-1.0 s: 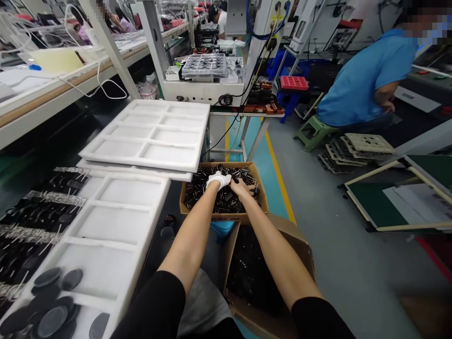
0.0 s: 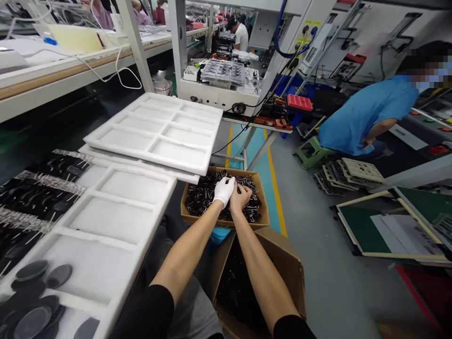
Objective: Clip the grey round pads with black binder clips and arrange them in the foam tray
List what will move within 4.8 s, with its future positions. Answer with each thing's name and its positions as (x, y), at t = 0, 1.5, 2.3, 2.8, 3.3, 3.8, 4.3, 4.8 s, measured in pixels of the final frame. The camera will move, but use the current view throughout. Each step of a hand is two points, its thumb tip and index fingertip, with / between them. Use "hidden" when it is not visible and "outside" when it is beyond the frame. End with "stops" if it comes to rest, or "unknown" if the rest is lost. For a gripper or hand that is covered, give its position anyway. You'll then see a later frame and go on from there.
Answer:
handful of black binder clips: (234, 186) outside outside outside stops

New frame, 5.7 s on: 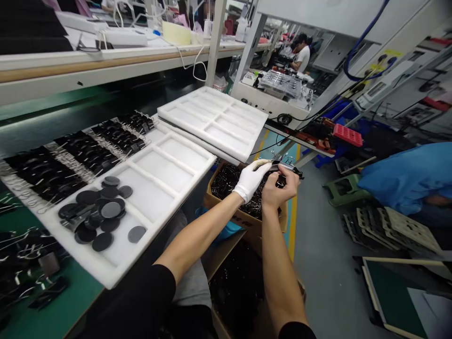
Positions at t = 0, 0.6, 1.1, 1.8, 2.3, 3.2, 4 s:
handful of black binder clips: (280, 171) outside outside outside hidden hidden hidden
left hand: (269, 164)/(270, 163) outside outside unknown
right hand: (277, 173)/(277, 165) outside outside outside (127, 287)/(115, 280) (242, 192)/(251, 197) (241, 185)/(246, 183)

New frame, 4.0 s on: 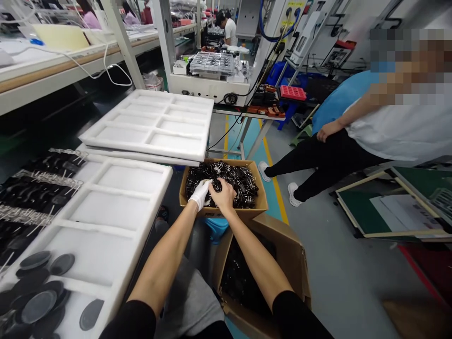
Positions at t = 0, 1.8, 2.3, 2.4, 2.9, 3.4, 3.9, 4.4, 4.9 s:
handful of black binder clips: (215, 185) (238, 154) hidden hidden hidden hidden hidden hidden hidden
right hand: (211, 184)/(217, 179) (215, 153)/(210, 155) unknown

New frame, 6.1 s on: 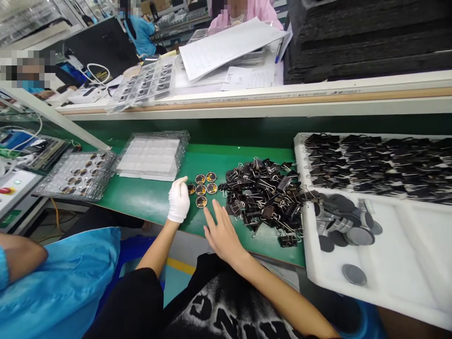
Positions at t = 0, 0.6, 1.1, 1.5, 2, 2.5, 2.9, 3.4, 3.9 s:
round black and gold component: (212, 188) (211, 186) (231, 195) (268, 225) (282, 244) (285, 242) (268, 232) (285, 222) (284, 227)
grey round pad: (354, 274) (354, 274) (358, 268) (287, 235) (282, 243) (285, 241) (269, 233) (285, 219) (283, 225)
black binder clip: hidden hidden hidden hidden hidden (249, 197) (261, 222) (267, 219) (266, 229)
left hand: (190, 186)/(191, 178) (218, 192)/(207, 185) (235, 202)/(231, 190) (274, 235)/(268, 215) (264, 222)/(260, 209) (252, 196)/(249, 197) (254, 226)/(243, 222) (252, 224)/(235, 222) (254, 234)/(237, 232)
right hand: (208, 226)/(204, 210) (305, 264)/(294, 251) (353, 266)/(354, 263) (293, 237)/(297, 237) (284, 238)/(280, 236) (284, 241)/(280, 234) (266, 235)/(262, 229) (284, 221)/(282, 215) (280, 225)/(280, 219)

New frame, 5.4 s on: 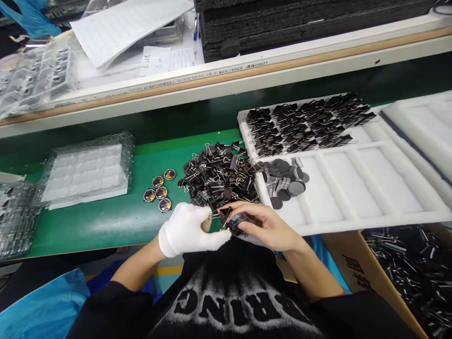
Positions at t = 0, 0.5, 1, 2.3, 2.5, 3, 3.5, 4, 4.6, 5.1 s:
round black and gold component: (239, 224) (250, 219) (259, 219) (403, 113) (384, 116) (375, 120) hidden hidden hidden hidden
grey round pad: (239, 222) (249, 217) (260, 217) (404, 112) (385, 115) (376, 119) hidden hidden hidden hidden
black binder clip: (225, 217) (230, 222) (244, 223) (385, 114) (369, 117) (364, 120) (371, 120) (366, 121) (370, 126) (370, 126)
left hand: (220, 229)/(200, 229) (219, 230)/(200, 233) (229, 230)/(213, 232) (205, 224)/(210, 214) (200, 222)/(203, 213) (202, 221)/(206, 214) (204, 222)/(208, 214) (205, 221)/(208, 214) (172, 207)/(158, 206) (173, 207)/(161, 203)
right hand: (237, 224)/(227, 222) (248, 222)/(240, 220) (251, 226)/(241, 221) (389, 116)/(386, 110) (370, 120)/(369, 115) (367, 123)/(362, 120) (376, 124)/(374, 109) (369, 126)/(369, 122) (306, 176)/(306, 166) (302, 191)/(295, 185)

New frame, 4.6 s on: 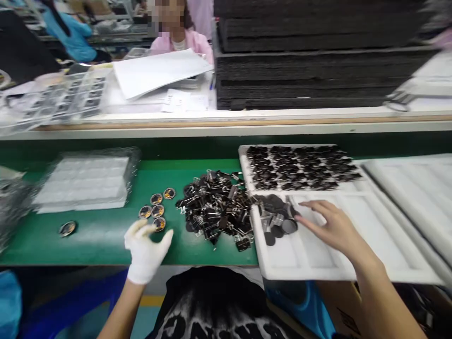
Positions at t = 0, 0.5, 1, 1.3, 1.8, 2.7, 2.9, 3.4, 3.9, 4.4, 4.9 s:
round black and gold component: (159, 224) (161, 224) (170, 216) (172, 219) (170, 229) (198, 237) (206, 246) (220, 250) (207, 251) (218, 252) (222, 246)
grey round pad: (290, 226) (290, 226) (278, 235) (215, 243) (192, 228) (201, 233) (207, 243) (221, 248) (207, 247) (220, 249) (223, 243)
black binder clip: hidden hidden hidden hidden hidden hidden hidden (189, 193) (207, 221) (215, 231) (211, 231)
left hand: (167, 228)/(153, 226) (167, 227)/(156, 221) (178, 224)/(164, 208) (177, 221)/(169, 216) (175, 231)/(179, 221) (199, 242)/(201, 214) (198, 233)/(205, 220) (181, 200)/(184, 199) (199, 223)/(203, 218) (212, 245)/(191, 240) (207, 242)/(188, 242)
right hand: (299, 216)/(299, 205) (294, 230)/(288, 223) (279, 240)/(284, 236) (214, 244)/(219, 237) (192, 231)/(197, 223) (202, 243)/(199, 218) (209, 245)/(206, 235) (222, 249)/(219, 240) (211, 250)/(206, 241) (221, 251)/(217, 241) (225, 242)/(222, 236)

